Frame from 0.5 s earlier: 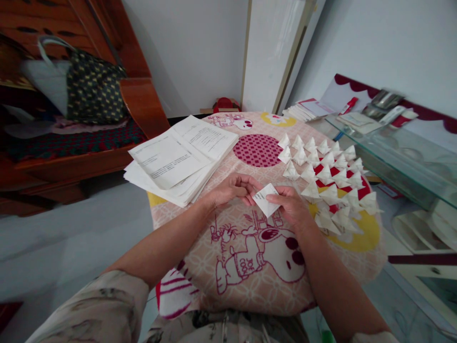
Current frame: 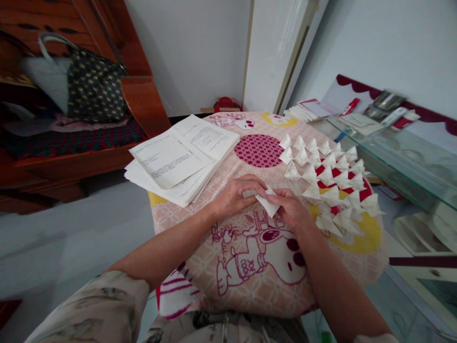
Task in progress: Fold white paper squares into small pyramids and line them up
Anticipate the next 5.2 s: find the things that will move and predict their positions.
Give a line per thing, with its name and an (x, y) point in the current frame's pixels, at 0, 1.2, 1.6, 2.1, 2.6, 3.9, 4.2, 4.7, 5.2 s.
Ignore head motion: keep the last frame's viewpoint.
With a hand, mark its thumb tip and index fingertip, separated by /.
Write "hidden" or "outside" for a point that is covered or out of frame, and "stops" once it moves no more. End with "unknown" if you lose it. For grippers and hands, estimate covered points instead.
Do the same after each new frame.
folded white printed paper: (268, 203) (251, 203) (252, 199) (252, 196) (250, 195) (251, 195) (255, 196) stops
left hand: (265, 198)/(267, 197) (256, 193)/(259, 192) (252, 206)/(250, 199) (244, 197)/(242, 199) (244, 196)/(239, 200) (241, 195)/(239, 197) (246, 198)/(253, 200) (248, 201)/(251, 207) (246, 199)/(251, 205)
right hand: (266, 197)/(264, 202) (260, 205)/(252, 210) (258, 202)/(255, 207) (261, 199)/(260, 203) (262, 197)/(261, 202) (261, 196)/(260, 199) (261, 196)/(261, 198) (259, 199)/(261, 199) (263, 196)/(262, 196)

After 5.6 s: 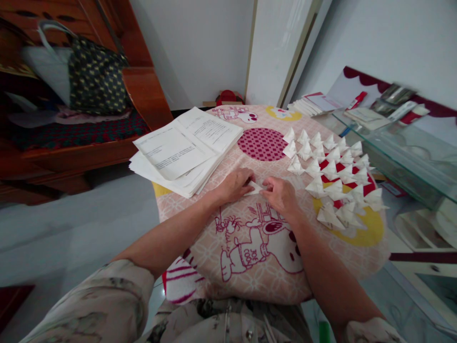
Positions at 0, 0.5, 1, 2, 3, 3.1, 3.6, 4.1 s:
folded white printed paper: (256, 189) (256, 189) (259, 187) (266, 181) (263, 184) (263, 184) (260, 187) (261, 188)
left hand: (252, 188)/(254, 185) (258, 188)/(261, 182) (255, 196)/(261, 185) (259, 173)/(256, 184) (259, 177)/(257, 179) stops
right hand: (262, 192)/(262, 187) (259, 192)/(264, 199) (261, 191)/(266, 198) (269, 186)/(273, 193) (268, 184)/(263, 186) (267, 185)/(262, 187) (263, 191)/(261, 188) (267, 184)/(262, 190)

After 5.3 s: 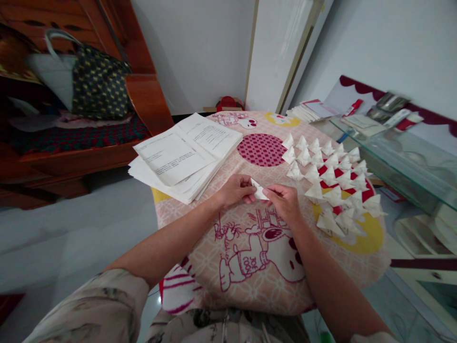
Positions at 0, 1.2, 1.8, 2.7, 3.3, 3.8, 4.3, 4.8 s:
left hand: (260, 191)/(257, 191) (263, 192)/(260, 190) (255, 190)/(263, 187) (258, 192)/(267, 185) (263, 179)/(263, 190) (266, 184)/(259, 190) (258, 185)/(255, 191) (264, 184)/(259, 193)

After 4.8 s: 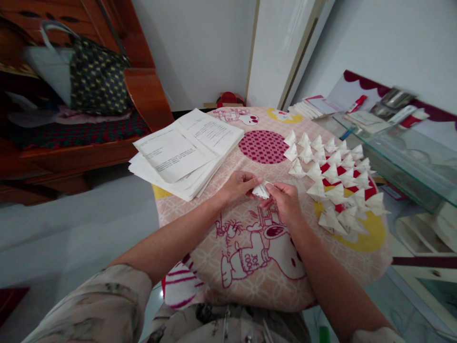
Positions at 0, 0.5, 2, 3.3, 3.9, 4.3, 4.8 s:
left hand: (266, 182)/(261, 190) (264, 187)/(258, 188) (265, 184)/(258, 190) (265, 178)/(255, 190) (266, 177)/(258, 191) (262, 182)/(255, 193) (257, 191)/(262, 190)
right hand: (265, 185)/(264, 192) (261, 189)/(261, 200) (257, 195)/(259, 204) (258, 194)/(261, 203) (263, 190)/(263, 197) (263, 190)/(264, 197) (258, 198)/(262, 203)

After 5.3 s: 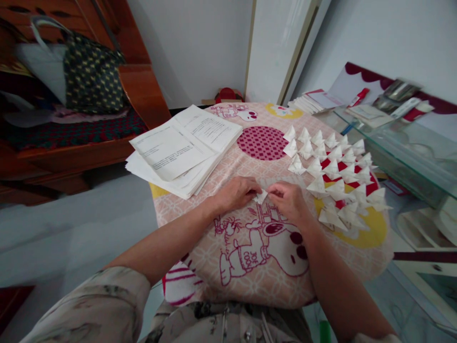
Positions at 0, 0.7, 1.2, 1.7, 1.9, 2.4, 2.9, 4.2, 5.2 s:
left hand: (255, 195)/(262, 197) (256, 198)/(260, 201) (252, 193)/(252, 197) (249, 192)/(246, 196) (249, 191)/(246, 196) (249, 191)/(248, 194) (253, 193)/(260, 196) (257, 194)/(260, 194) (262, 172)/(265, 185)

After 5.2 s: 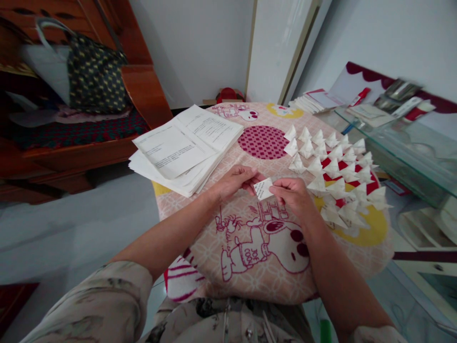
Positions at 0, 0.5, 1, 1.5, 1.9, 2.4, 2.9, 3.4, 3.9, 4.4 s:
left hand: (262, 171)/(266, 184) (267, 192)/(266, 189) (268, 188)/(263, 191) (265, 184)/(259, 188) (265, 185)/(259, 189) (270, 189)/(258, 195) (271, 190)/(258, 196) (268, 188)/(259, 194) (269, 189)/(259, 193) (268, 187)/(259, 189)
right hand: (270, 188)/(274, 197) (273, 187)/(278, 197) (270, 187)/(275, 198) (271, 184)/(267, 179) (269, 184)/(267, 180) (268, 184)/(269, 189) (269, 184)/(270, 189) (266, 182)/(266, 187) (266, 182)/(267, 187) (269, 183)/(270, 188)

